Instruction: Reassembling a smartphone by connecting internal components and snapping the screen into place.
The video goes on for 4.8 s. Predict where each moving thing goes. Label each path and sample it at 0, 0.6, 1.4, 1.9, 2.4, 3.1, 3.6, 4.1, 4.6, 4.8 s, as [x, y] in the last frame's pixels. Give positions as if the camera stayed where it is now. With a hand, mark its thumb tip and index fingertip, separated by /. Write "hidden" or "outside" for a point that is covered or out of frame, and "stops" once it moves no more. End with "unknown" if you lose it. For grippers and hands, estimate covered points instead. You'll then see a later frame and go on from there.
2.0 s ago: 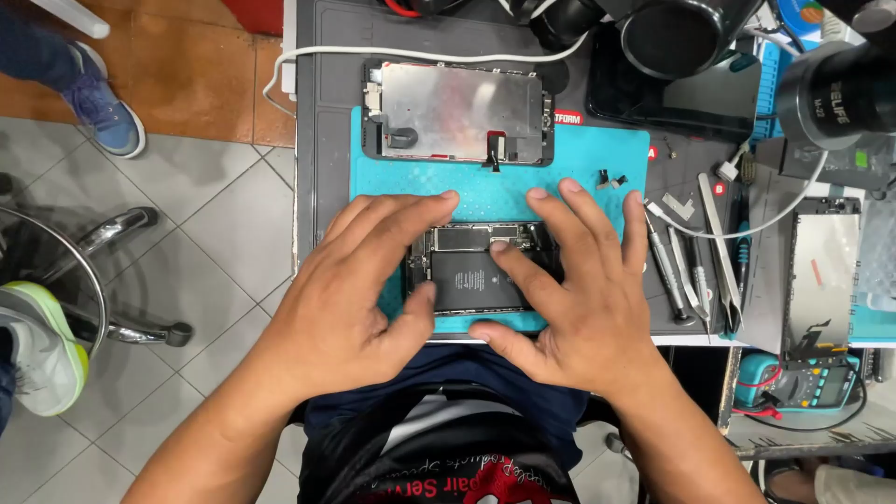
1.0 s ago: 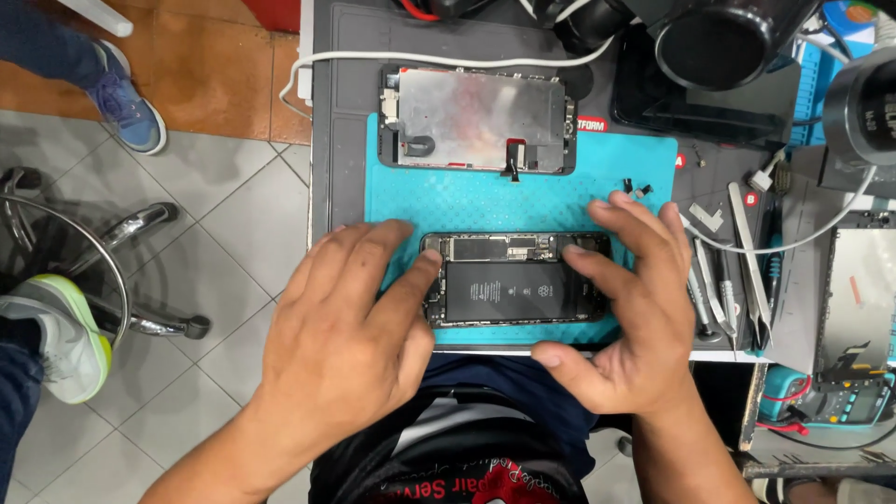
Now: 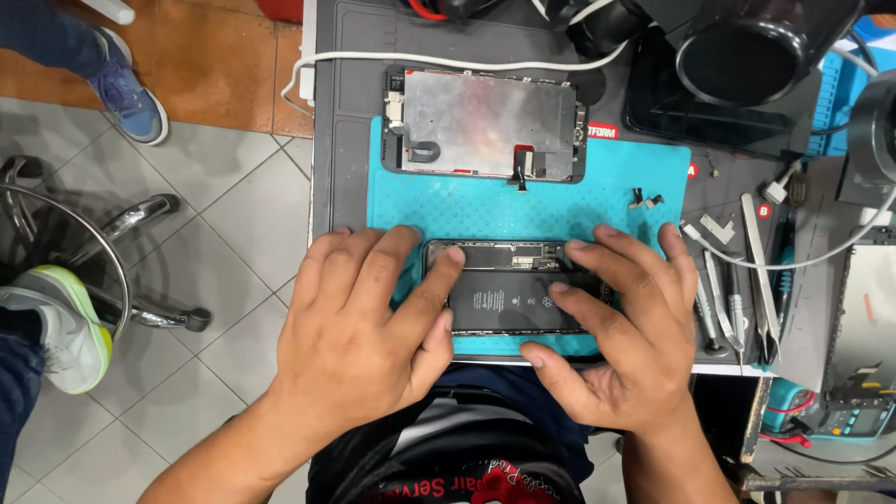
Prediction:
open phone body with battery: [518, 287] [514, 287] [501, 275] [502, 273] [502, 273] [513, 282] [518, 288] [519, 289] stops
left hand: [443, 307]/[450, 255] [468, 344]/[447, 279] [456, 324]/[412, 308] [462, 328]/[414, 309] [463, 326]/[438, 277] [473, 330]/[441, 273] [471, 338]/[448, 253] [469, 345]/[442, 277] [470, 338]/[444, 323] [470, 339]/[445, 322]
right hand: [527, 348]/[560, 298] [490, 365]/[523, 278] [450, 362]/[453, 255] [446, 362]/[456, 255] [448, 359]/[454, 255] [526, 367]/[557, 291] [587, 324]/[609, 286] [593, 323]/[612, 286] stops

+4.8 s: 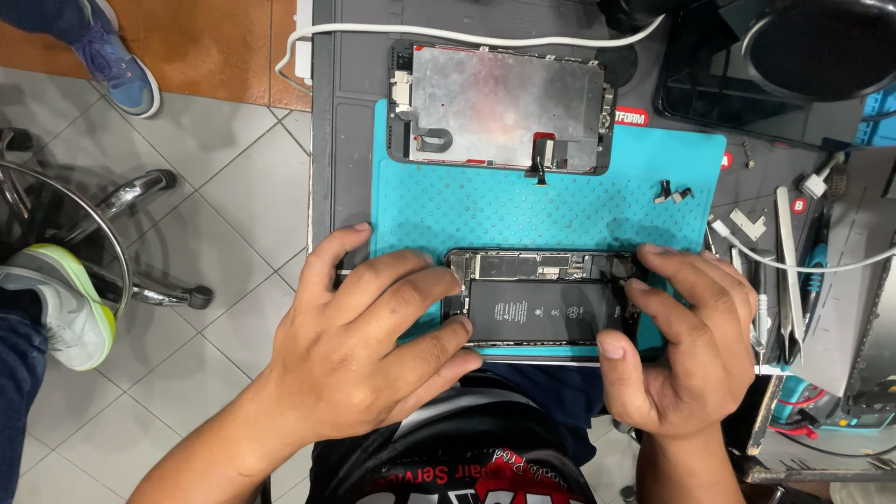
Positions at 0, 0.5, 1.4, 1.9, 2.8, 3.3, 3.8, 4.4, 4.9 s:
phone screen assembly: [500, 108] [500, 108] [500, 108] [500, 108] [479, 178] [512, 321] [524, 379] [493, 211] [543, 204]
open phone body with battery: [542, 298] [544, 299] [559, 305] [573, 313] [573, 313] [573, 313] [573, 313] [562, 314] [525, 309]
left hand: [481, 348]/[454, 328] [487, 344]/[453, 329] [453, 326]/[449, 272] [430, 204]/[392, 81] [431, 265]/[348, 130] [460, 392]/[408, 364] [501, 469]/[509, 338] [452, 242]/[438, 238] [489, 230]/[478, 199]
right hand: [615, 336]/[636, 293] [616, 337]/[635, 296] [651, 323]/[678, 360] [633, 354]/[668, 313] [716, 368]/[696, 392] [658, 370]/[702, 299] [661, 411]/[677, 390] [598, 355]/[648, 270] [562, 363]/[613, 306]

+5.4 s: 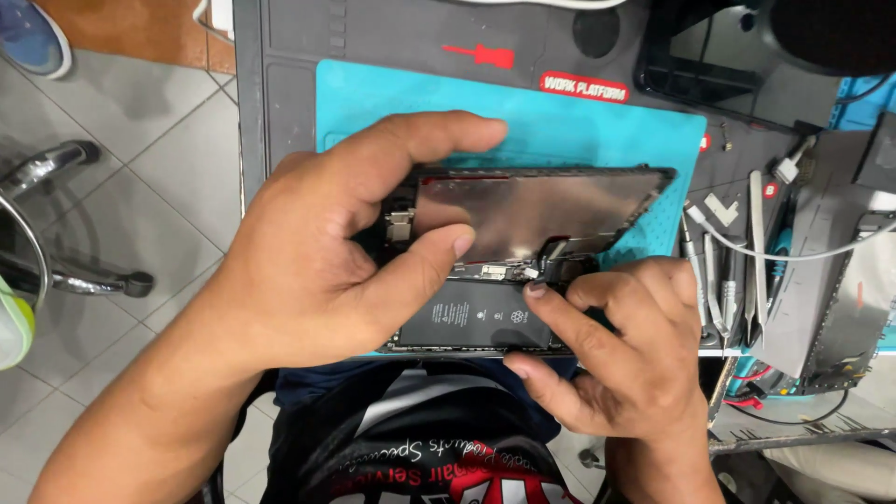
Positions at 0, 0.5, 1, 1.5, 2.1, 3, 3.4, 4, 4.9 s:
phone screen assembly: [521, 217] [520, 221] [504, 215] [507, 215] [515, 240] [520, 238] stops
left hand: [457, 231]/[486, 131] [456, 238]/[490, 171] [450, 237]/[482, 160] [450, 238]/[480, 162] [451, 254]/[459, 224] [448, 250]/[457, 221] stops
right hand: [511, 359]/[532, 294] [545, 328]/[566, 287] [535, 279]/[539, 272] [538, 271]/[538, 265] [542, 274]/[537, 270] [544, 296]/[529, 262] [546, 307]/[528, 273] [549, 302]/[528, 270] [565, 311]/[530, 273]

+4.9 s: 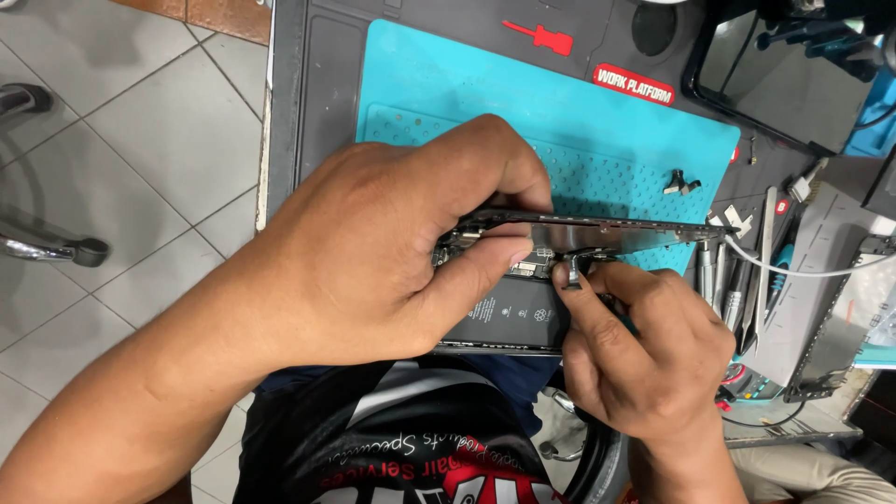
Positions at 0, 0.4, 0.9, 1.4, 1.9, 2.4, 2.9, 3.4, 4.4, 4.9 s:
phone screen assembly: [580, 232] [588, 233] [590, 227] [594, 230] [591, 230] [595, 233] [593, 236] [594, 242] [599, 283] [599, 293]
left hand: [503, 241]/[520, 208] [514, 237]/[515, 211] [522, 233]/[523, 193] [524, 237]/[524, 196] [522, 237]/[524, 201] [523, 239]/[527, 199] [524, 239]/[525, 206] [521, 243]/[523, 211] [504, 297]/[544, 261] [461, 289]/[521, 273]
right hand: [593, 313]/[562, 272] [594, 320]/[561, 266] [589, 320]/[566, 285] [598, 323]/[564, 276] [586, 323]/[566, 275] [576, 323]/[564, 270] [586, 322]/[557, 271] [596, 322]/[558, 275] [570, 334]/[565, 272] [573, 334]/[562, 275]

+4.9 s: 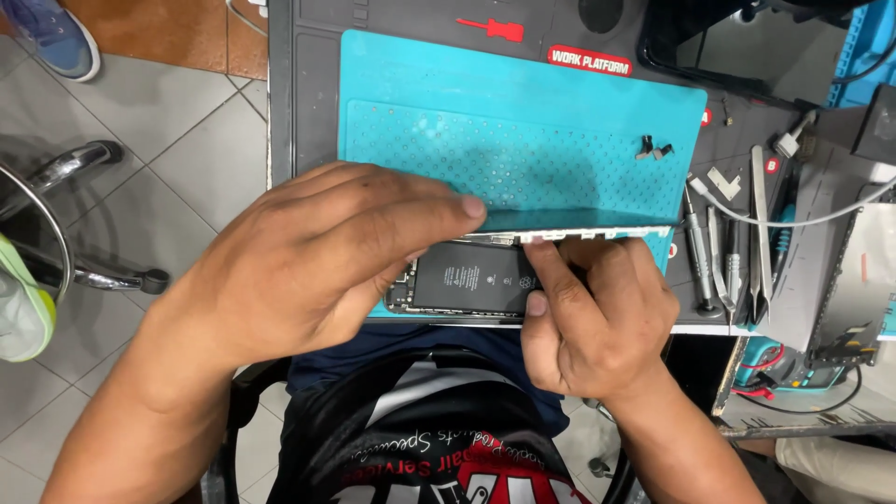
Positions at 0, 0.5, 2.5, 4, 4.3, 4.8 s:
silver and black precision screwdriver: [734, 272] [734, 272] [831, 404] [491, 353] [483, 343] [481, 338]
left hand: [415, 234]/[460, 214] [425, 244]/[443, 218] [392, 245]/[445, 229] [418, 246]/[455, 236] [391, 251]/[417, 230] [396, 232]/[402, 251]
right hand: [547, 291]/[532, 237] [517, 321]/[538, 312] [804, 418]/[810, 424] [459, 312]/[464, 295] stops

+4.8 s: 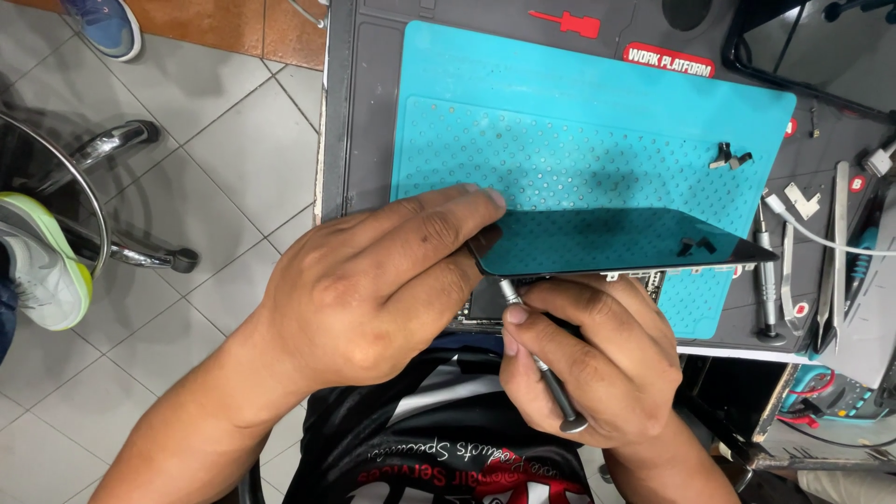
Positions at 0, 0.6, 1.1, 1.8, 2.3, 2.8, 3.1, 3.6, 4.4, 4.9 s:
phone screen assembly: [616, 241] [609, 254] [609, 254] [606, 254] [604, 257] [612, 251] [618, 249] [619, 245] [595, 251] [596, 254]
silver and black precision screwdriver: [540, 361] [561, 369] [553, 365] [552, 365] [538, 373] [539, 367] [542, 364] [626, 347] [770, 319] [772, 323]
left hand: [463, 247]/[463, 264] [447, 246]/[442, 275] [447, 253]/[446, 274] [445, 249]/[445, 273] [467, 270]/[452, 268] [475, 278]/[450, 270] [482, 272]/[447, 269] [481, 262]/[438, 283] [514, 347]/[464, 249] [503, 340]/[462, 248]
right hand: [516, 327]/[517, 317] [528, 337]/[544, 322] [520, 325]/[529, 314] [521, 324]/[531, 316] [513, 324]/[506, 312] [514, 320]/[507, 310] [518, 324]/[511, 313] [884, 427]/[866, 413] [735, 277]/[746, 264] [735, 283]/[750, 269]

